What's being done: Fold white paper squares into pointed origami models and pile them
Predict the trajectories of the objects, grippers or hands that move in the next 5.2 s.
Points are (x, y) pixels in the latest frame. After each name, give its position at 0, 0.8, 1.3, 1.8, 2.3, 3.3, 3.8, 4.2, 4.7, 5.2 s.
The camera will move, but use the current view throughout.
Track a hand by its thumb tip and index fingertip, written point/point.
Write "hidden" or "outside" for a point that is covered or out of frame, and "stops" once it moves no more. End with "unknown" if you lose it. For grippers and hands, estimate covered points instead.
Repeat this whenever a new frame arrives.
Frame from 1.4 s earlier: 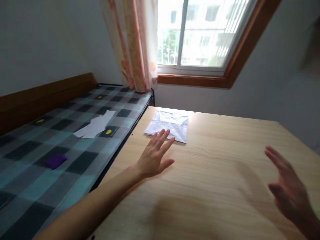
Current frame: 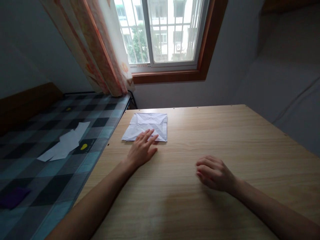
white paper square: (146, 127) (139, 123) (141, 121) (189, 143) (188, 152) stops
stack of white paper squares: (146, 129) (140, 126) (146, 125) stops
left hand: (157, 149)/(159, 138) (135, 135)/(135, 135) (139, 129)/(142, 126) (169, 138)/(168, 136) (182, 173)/(183, 151) (172, 176)/(173, 150) (174, 179)/(178, 153) (172, 178)/(175, 153) (170, 193)/(180, 158) (173, 191)/(180, 160)
right hand: (200, 172)/(199, 175) (198, 172)/(196, 174) (198, 168)/(195, 165) (209, 145)/(217, 127) (200, 149)/(201, 136) (199, 164)/(197, 142) (189, 178)/(183, 152) (199, 177)/(193, 150) (208, 179)/(196, 163) (208, 168)/(198, 165)

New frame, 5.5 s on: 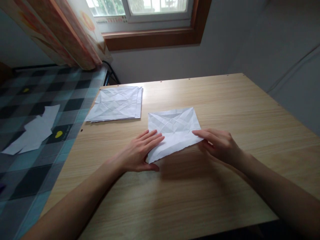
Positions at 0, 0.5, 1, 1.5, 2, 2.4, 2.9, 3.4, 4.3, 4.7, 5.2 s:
white paper square: (173, 133) (172, 132) (171, 128) (171, 130) (170, 128) (170, 129) (171, 124) (171, 123) (174, 125) (175, 125) (169, 114)
left hand: (158, 168)/(165, 139) (150, 144)/(158, 139) (150, 133)/(142, 112) (162, 138)/(162, 124) (162, 139)/(160, 123) (162, 140)/(158, 122) (161, 134)/(158, 118) (161, 132)/(158, 115) (158, 129)/(160, 122) (158, 128)/(158, 117) (157, 124)/(143, 101)
right hand: (203, 138)/(193, 134) (195, 140)/(190, 132) (191, 130)/(194, 112) (177, 135)/(176, 115) (163, 141)/(163, 121) (175, 138)/(174, 119) (180, 131)/(179, 114) (181, 126)/(182, 110) (187, 119)/(187, 109) (187, 121)/(186, 110) (194, 113)/(192, 111)

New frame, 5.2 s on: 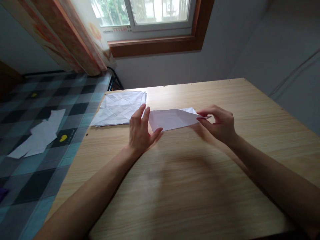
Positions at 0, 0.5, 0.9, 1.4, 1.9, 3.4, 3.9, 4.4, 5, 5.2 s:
white paper square: (174, 119) (176, 122) (175, 120) (174, 120) (172, 124) (170, 123) stops
left hand: (162, 129)/(150, 107) (164, 138)/(164, 122) (168, 138)/(169, 119) (170, 142)/(171, 127) (172, 142)/(172, 133) (172, 146)/(175, 135) (174, 153)/(178, 132) (173, 154)/(177, 133) (172, 147)/(176, 133) (173, 145)/(176, 132)
right hand: (199, 118)/(197, 116) (190, 142)/(185, 143) (193, 121)/(198, 103) (185, 136)/(181, 124) (184, 139)/(181, 138) (187, 125)/(183, 120) (168, 141)/(169, 120) (177, 136)/(175, 118) (187, 129)/(184, 126) (188, 127)/(187, 129)

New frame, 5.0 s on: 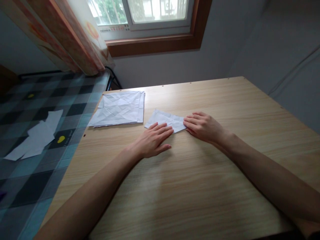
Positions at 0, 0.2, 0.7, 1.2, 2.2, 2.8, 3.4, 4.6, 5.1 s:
white paper square: (167, 122) (167, 121) (167, 117) (177, 117) (171, 128) (171, 128) (168, 127) stops
left hand: (171, 147)/(174, 132) (171, 146)/(175, 132) (173, 142)/(174, 129) (170, 132)/(173, 116) (167, 137)/(169, 126) (166, 136)/(169, 126) (166, 135)/(169, 126) (167, 137)/(170, 127) (167, 138)/(169, 127)
right hand: (186, 128)/(183, 126) (187, 127)/(185, 128) (189, 122)/(189, 110) (186, 119)/(189, 105) (175, 147)/(172, 130) (185, 140)/(178, 141) (184, 127)/(179, 119) (169, 139)/(169, 121) (184, 133)/(180, 119)

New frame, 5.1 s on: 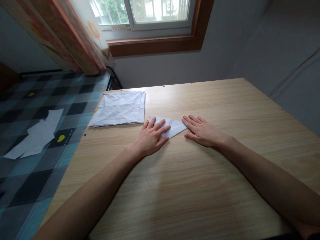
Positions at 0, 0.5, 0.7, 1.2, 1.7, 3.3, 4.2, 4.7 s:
white paper square: (170, 127) (169, 127) (168, 128) (167, 120) (170, 123) (171, 123) (181, 124) (175, 130)
left hand: (167, 138)/(170, 128) (169, 141)/(170, 128) (170, 141)/(171, 128) (162, 119)/(162, 122) (157, 117)/(154, 122) (179, 142)/(166, 112) (184, 149)/(173, 115) (166, 137)/(171, 119)
right hand: (184, 134)/(181, 120) (184, 128)/(184, 129) (187, 124)/(183, 125) (179, 122)/(177, 116) (174, 124)/(178, 128) (174, 130)/(175, 121) (178, 125)/(188, 107) (185, 123)/(179, 120)

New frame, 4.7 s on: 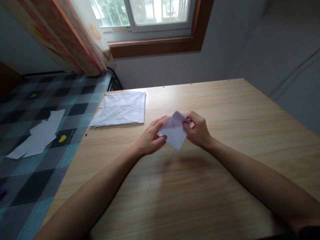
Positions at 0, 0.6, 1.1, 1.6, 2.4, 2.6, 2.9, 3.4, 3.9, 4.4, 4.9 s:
left hand: (166, 137)/(171, 119) (164, 138)/(171, 133) (168, 139)/(171, 135) (166, 137)/(167, 134) (169, 139)/(168, 133) (170, 141)/(168, 132) (170, 142)/(167, 134) (166, 133)/(165, 134) (163, 132)/(165, 128) (164, 139)/(168, 137) (169, 136)/(166, 133)
right hand: (185, 123)/(179, 120) (176, 130)/(174, 122) (162, 142)/(164, 120) (169, 140)/(172, 118) (178, 136)/(178, 124) (172, 145)/(172, 136) (178, 138)/(177, 138) (181, 135)/(182, 138) (180, 134)/(176, 133) (178, 138)/(175, 139) (180, 146)/(178, 150)

